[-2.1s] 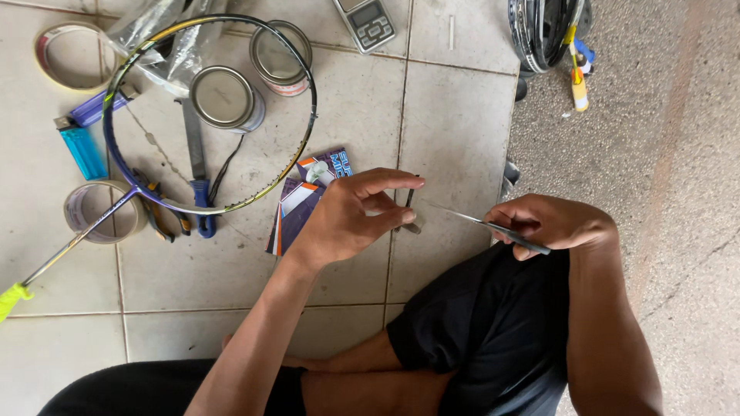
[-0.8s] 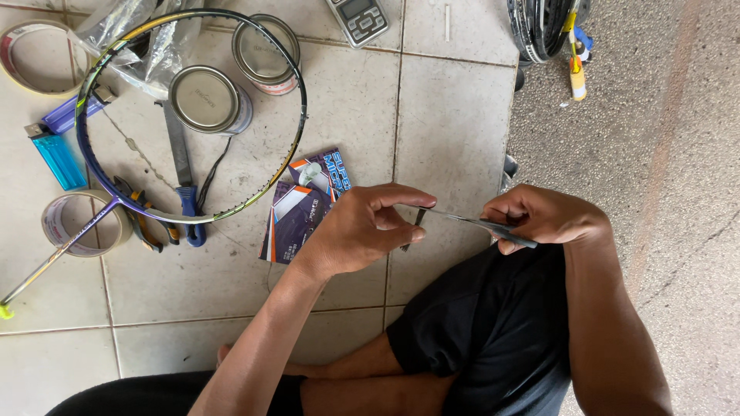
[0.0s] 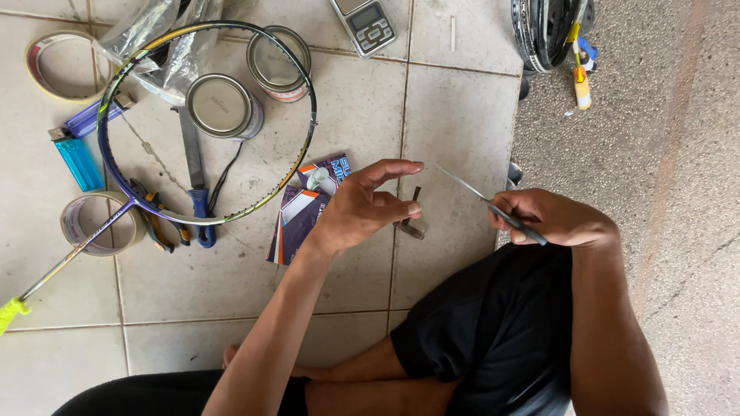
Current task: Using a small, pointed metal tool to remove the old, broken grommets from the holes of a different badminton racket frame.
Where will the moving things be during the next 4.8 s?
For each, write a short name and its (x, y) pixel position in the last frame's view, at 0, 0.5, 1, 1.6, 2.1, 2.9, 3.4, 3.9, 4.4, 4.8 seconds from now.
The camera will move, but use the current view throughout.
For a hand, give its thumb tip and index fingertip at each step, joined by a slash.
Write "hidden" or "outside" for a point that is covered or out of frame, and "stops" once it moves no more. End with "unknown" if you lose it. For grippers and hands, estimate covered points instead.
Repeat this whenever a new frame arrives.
black-handled scissors: (491, 205) (476, 204) (464, 201) (482, 186) (466, 198) (482, 192) (478, 213) (468, 217) (466, 217) (473, 220)
black grommet strip: (415, 198) (407, 188) (403, 190) (403, 195) (413, 212) (399, 178) (399, 190) (417, 206) (414, 206) (411, 206)
small black grommet piece: (419, 165) (406, 157) (406, 164) hidden hidden (401, 140) stops
left hand: (417, 210)/(420, 173) (407, 200)/(389, 141) (402, 202)/(391, 142) (397, 206)/(389, 139) (407, 224)/(414, 158) (400, 189)/(400, 161) (398, 196)/(408, 180) (416, 216)/(426, 197) (412, 216)/(423, 198) (408, 217)/(419, 196)
right hand: (502, 241)/(502, 232) (481, 230)/(495, 227) (474, 231)/(492, 222) (485, 217)/(494, 210) (473, 215)/(486, 215) (493, 213)/(495, 219) (492, 235)/(503, 230) (476, 242)/(492, 232) (476, 242)/(499, 232) (481, 243)/(503, 235)

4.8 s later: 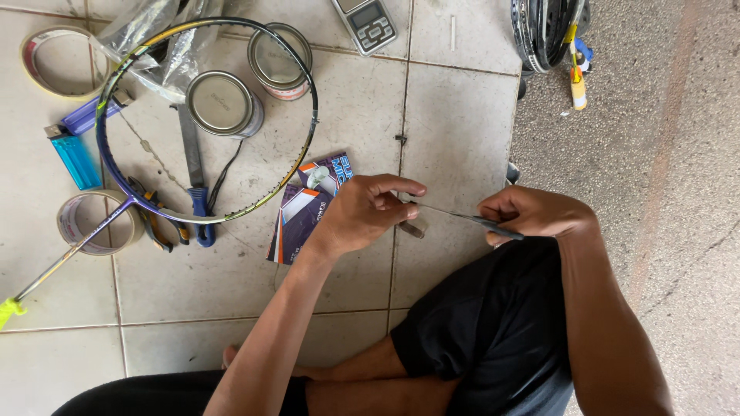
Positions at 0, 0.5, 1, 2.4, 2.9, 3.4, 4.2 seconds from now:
black-handled scissors: (472, 218) (478, 195) (462, 182) (453, 172) (474, 178) (485, 175) (487, 182)
black grommet strip: (410, 205) (388, 177) (384, 178) (375, 195) (383, 177) stops
small black grommet piece: hidden hidden (388, 150) (383, 134) stops
left hand: (407, 215)/(419, 195) (392, 184)/(394, 151) (386, 184)/(376, 126) (375, 203)/(377, 169) (385, 187)/(377, 169) (388, 186)/(393, 172) (393, 189)/(394, 174)
right hand: (480, 241)/(502, 233) (490, 223)/(497, 222) (473, 197)/(483, 205) (461, 189)/(477, 194) (488, 198)/(499, 204) (506, 195)/(505, 204) (503, 206)/(505, 212)

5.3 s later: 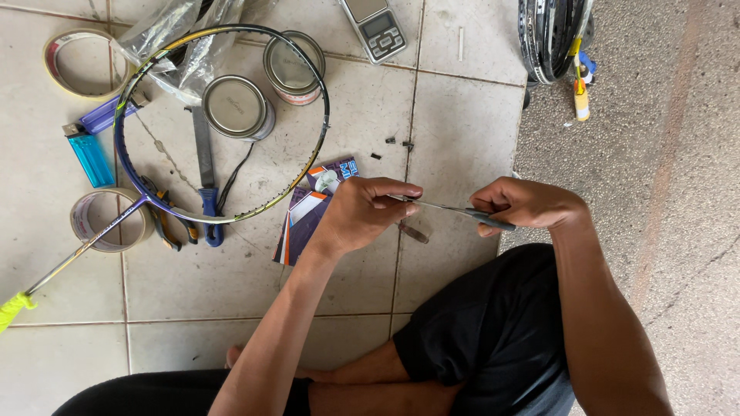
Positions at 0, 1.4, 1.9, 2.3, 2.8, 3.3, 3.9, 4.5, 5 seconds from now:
black-handled scissors: (462, 211) (498, 200) (496, 192) (484, 193) (483, 151) (458, 155) (449, 169) stops
black grommet strip: (410, 201) (432, 198) hidden hidden hidden hidden hidden hidden hidden
left hand: (409, 214)/(416, 194) (434, 203)/(432, 156) (429, 210)/(432, 156) (417, 228)/(425, 184) (392, 245)/(394, 201) (343, 281)/(329, 242) (348, 307)/(340, 259) (369, 357)/(366, 274) (333, 278)/(327, 249)
right hand: (474, 231)/(496, 223) (506, 217)/(517, 216) (507, 208)/(516, 210) (492, 208)/(509, 207) (482, 181)/(507, 190) (464, 185)/(494, 174) (456, 206)/(461, 196) (378, 313)/(363, 307) (386, 271)/(375, 267)

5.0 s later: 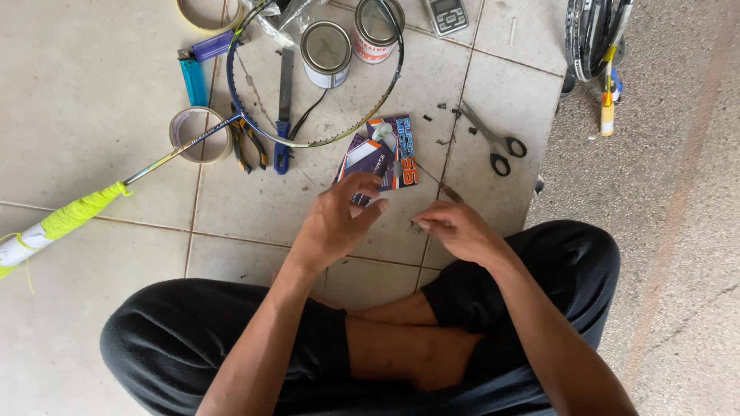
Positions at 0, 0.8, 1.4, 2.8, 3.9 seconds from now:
left hand: (385, 203)/(381, 181) (393, 221)/(396, 204) (396, 232)/(422, 226) (399, 255)/(397, 230) (352, 181)/(341, 201)
right hand: (424, 217)/(413, 216) (438, 216)/(445, 205) (477, 209)/(474, 185) (640, 203)/(642, 193) (432, 181)/(437, 160)

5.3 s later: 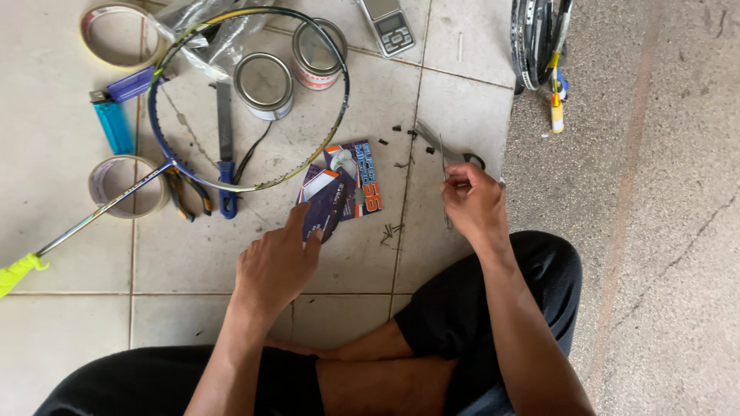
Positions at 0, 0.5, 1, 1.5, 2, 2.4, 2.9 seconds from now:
small pointed metal awl: (445, 185) (438, 198) (427, 201) (426, 200) (425, 203) (418, 196) (425, 215)
unstrung badminton racket with neon grip: (172, 162) (172, 162) (172, 162) (172, 162) (172, 162) (162, 165) (93, 178)
small black grommet piece: (430, 150) (430, 150) (430, 150) (430, 150) (422, 149) (414, 142) (413, 159)
left hand: (312, 235)/(306, 211) (312, 234)/(304, 211) (314, 235)/(306, 211) (314, 236)/(306, 212) (218, 225)/(227, 213) (156, 153)/(195, 155) (59, 162)/(66, 115)
right hand: (447, 188)/(447, 173) (438, 201)/(440, 184) (428, 201)/(432, 184) (429, 198)/(432, 183) (422, 204)/(428, 186) (413, 200)/(419, 181) (419, 225)/(424, 203)

